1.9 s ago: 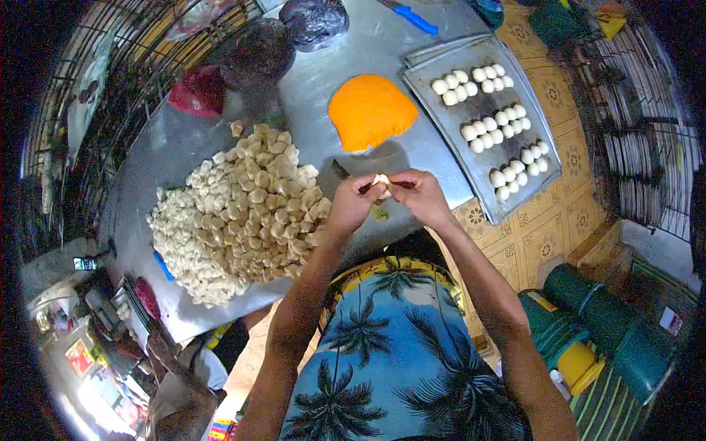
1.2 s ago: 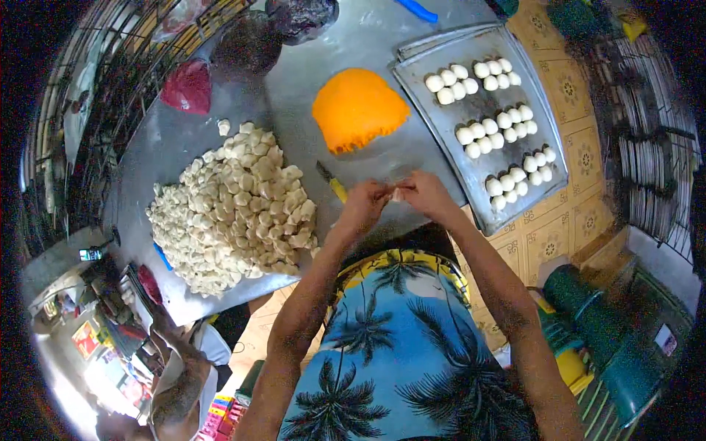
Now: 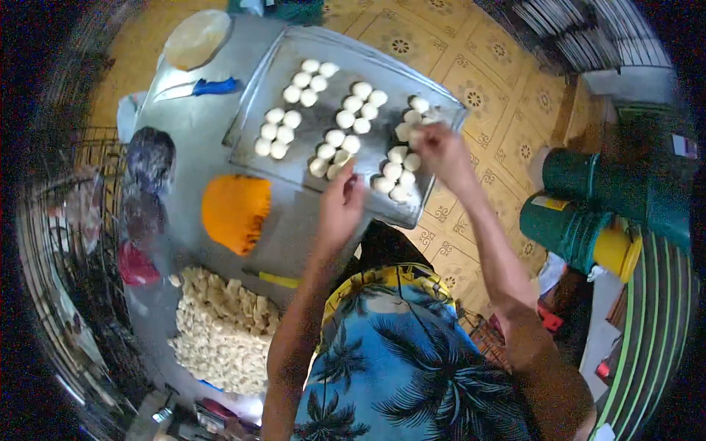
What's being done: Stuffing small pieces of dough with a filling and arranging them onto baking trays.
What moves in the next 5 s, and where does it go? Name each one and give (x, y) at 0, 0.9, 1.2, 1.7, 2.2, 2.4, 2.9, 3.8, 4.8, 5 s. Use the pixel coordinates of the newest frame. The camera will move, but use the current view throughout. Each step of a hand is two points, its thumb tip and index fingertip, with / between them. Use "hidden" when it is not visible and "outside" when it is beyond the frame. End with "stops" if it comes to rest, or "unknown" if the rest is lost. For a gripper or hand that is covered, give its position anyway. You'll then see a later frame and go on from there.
metal baking tray of dough balls: (344, 127) (344, 127) (344, 127) (344, 127) (344, 127) (344, 127) (344, 127) (344, 127) (341, 148) (353, 150)
yellow-handled knife: (274, 278) (274, 278) (274, 278) (274, 278) (274, 278) (274, 278) (274, 278) (274, 278) (460, 160) (470, 138)
left hand: (363, 182)/(355, 163) (406, 158)/(378, 129) (311, 246)/(301, 231) (363, 162)/(324, 133) (373, 123)/(343, 98) (368, 120)/(328, 94) (323, 96)/(290, 77) (249, 208)/(235, 201) (247, 186)/(255, 190) (269, 219)/(273, 220)
right hand: (417, 145)/(417, 132) (427, 113)/(428, 96) (348, 218)/(342, 205) (382, 106)/(375, 85) (374, 100)/(356, 84) (372, 76)/(354, 60) (339, 67)/(322, 49) (310, 237)/(301, 232) (459, 164)/(457, 169) (469, 145)/(468, 153)

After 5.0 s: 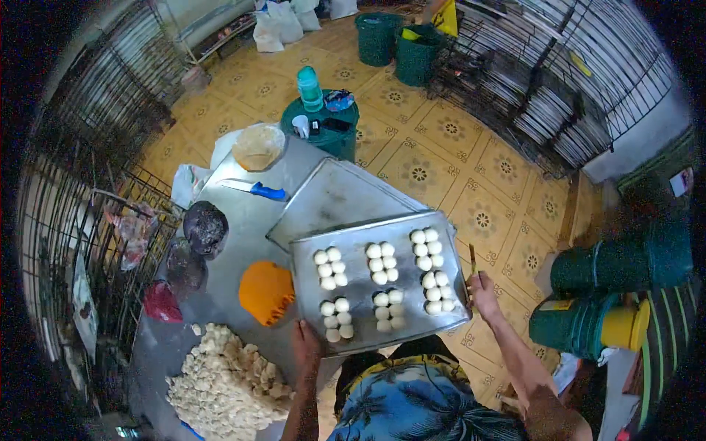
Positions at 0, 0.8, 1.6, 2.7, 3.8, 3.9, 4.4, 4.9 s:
metal baking tray of dough balls: (382, 281) (396, 264) stops
yellow-handled knife: (473, 270) (409, 307) (379, 294) (423, 323) (402, 293) (427, 305) (422, 313) (406, 257)
left hand: (307, 325)/(309, 327) (359, 301)/(336, 293) (354, 286)/(338, 275) (397, 318)/(381, 309) (372, 285)/(357, 276) (372, 289)/(359, 278) (406, 311)/(393, 303) (382, 261)/(368, 249)
right hand: (472, 275)/(472, 282) (399, 301)/(390, 288) (362, 285)/(347, 270) (412, 318)/(395, 308) (391, 288)/(374, 274) (408, 297)/(390, 284) (423, 314)/(405, 303) (399, 254)/(384, 241)

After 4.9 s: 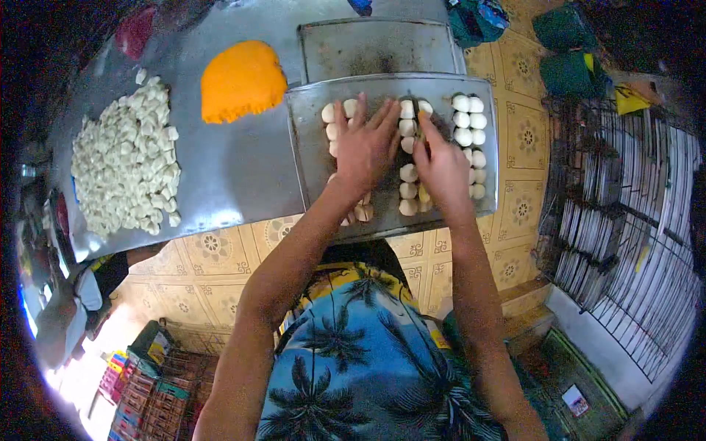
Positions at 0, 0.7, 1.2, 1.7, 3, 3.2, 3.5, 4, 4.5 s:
yellow-handled knife: (420, 154) (421, 204) (430, 268) (434, 167) (470, 182) (467, 142) (470, 160) (466, 195) (486, 195)
left hand: (394, 133)/(395, 107) (402, 172)/(402, 147) (401, 197)/(400, 176) (417, 126)/(417, 103) (438, 150)/(442, 125) (454, 120)/(457, 98) (455, 130)/(457, 109) (455, 172)/(457, 150) (459, 173)/(463, 151)
right hand: (416, 145)/(418, 118) (418, 198)/(419, 171) (423, 245)/(421, 220) (430, 150)/(431, 124) (469, 167)/(473, 143) (467, 130)/(469, 107) (467, 149)/(465, 125) (465, 192)/(466, 168) (484, 199)/(487, 172)

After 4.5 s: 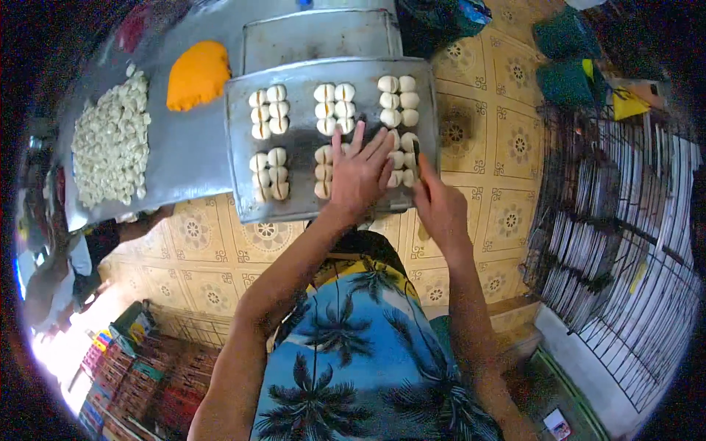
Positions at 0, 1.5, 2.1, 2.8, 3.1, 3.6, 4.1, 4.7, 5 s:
metal baking tray of dough balls: (333, 137) (333, 137) (333, 137) (323, 141) (315, 152) (326, 145) stops
yellow-handled knife: (420, 182) (421, 186) (415, 205) (431, 192) (434, 117) (318, 164) (288, 139) (319, 124) (335, 147)
left hand: (388, 157)/(391, 133) (403, 164)/(405, 139) (404, 178)/(405, 157) (219, 167)/(223, 168) (261, 232)/(274, 224) (274, 146)/(262, 121) (275, 104)/(270, 76) (299, 97)/(296, 66) (307, 95)/(304, 67)
right hand: (417, 186)/(422, 157) (419, 171)/(422, 148) (414, 191)/(417, 167) (438, 179)/(438, 182) (442, 113)/(446, 115) (311, 145)/(318, 121) (284, 121)/(284, 93) (313, 110)/(314, 81) (332, 129)/(333, 102)

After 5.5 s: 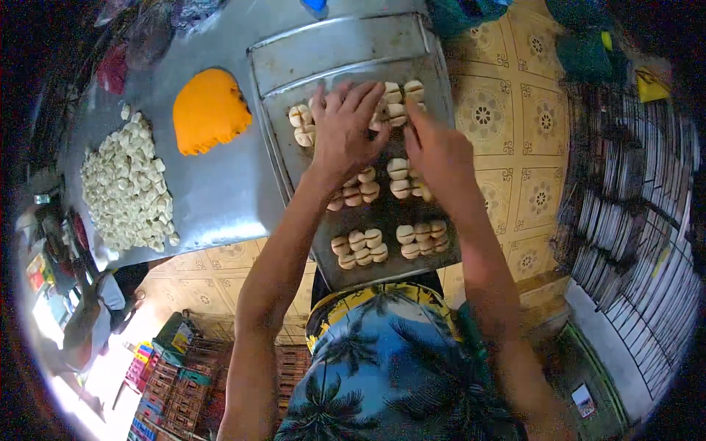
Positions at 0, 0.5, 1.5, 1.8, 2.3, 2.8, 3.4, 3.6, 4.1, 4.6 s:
yellow-handled knife: (410, 143) (427, 148) (367, 266) (364, 226) (405, 265) (425, 207) (443, 230) (458, 217) (361, 283) (377, 277)
left hand: (381, 122)/(379, 91) (406, 118)/(405, 81) (326, 203)/(318, 174) (345, 200)/(337, 169) (361, 194)/(356, 163) (402, 192)/(401, 163) (422, 188)/(419, 155) (399, 200)/(399, 170) (340, 268)/(328, 243) (352, 263)/(343, 242)
right hand: (404, 135)/(404, 107) (422, 132)/(424, 101) (357, 245)/(349, 216) (362, 221)/(358, 193) (395, 241)/(389, 213) (421, 210)/(420, 178) (444, 223)/(442, 195) (451, 226)/(456, 198) (356, 278)/(353, 249) (374, 275)/(371, 250)

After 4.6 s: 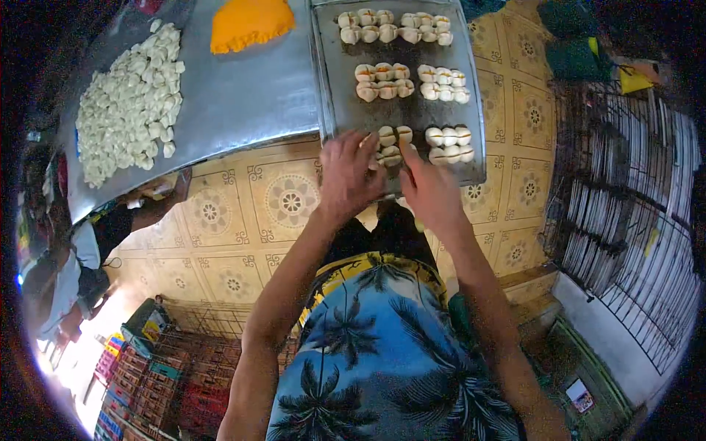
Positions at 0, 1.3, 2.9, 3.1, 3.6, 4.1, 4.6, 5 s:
metal baking tray of dough balls: (399, 88) (399, 88) (384, 197) (295, 305) (234, 405) outside outside outside
yellow-handled knife: (408, 182) (458, 156) (487, 236) (428, 243) (301, 254) (230, 248) (222, 254) (258, 256)
left hand: (382, 165)/(378, 134) (443, 163)/(444, 133) (365, 298)/(379, 274) (308, 362)/(314, 355) (286, 422)/(274, 413) outside outside (239, 296)/(238, 287)
right hand: (406, 179)/(404, 149) (455, 167)/(458, 137) (489, 214)/(491, 188) (407, 266)/(400, 248) (282, 261)/(264, 249) (223, 257)/(211, 249) (228, 261)/(219, 252) (248, 262)/(240, 252)

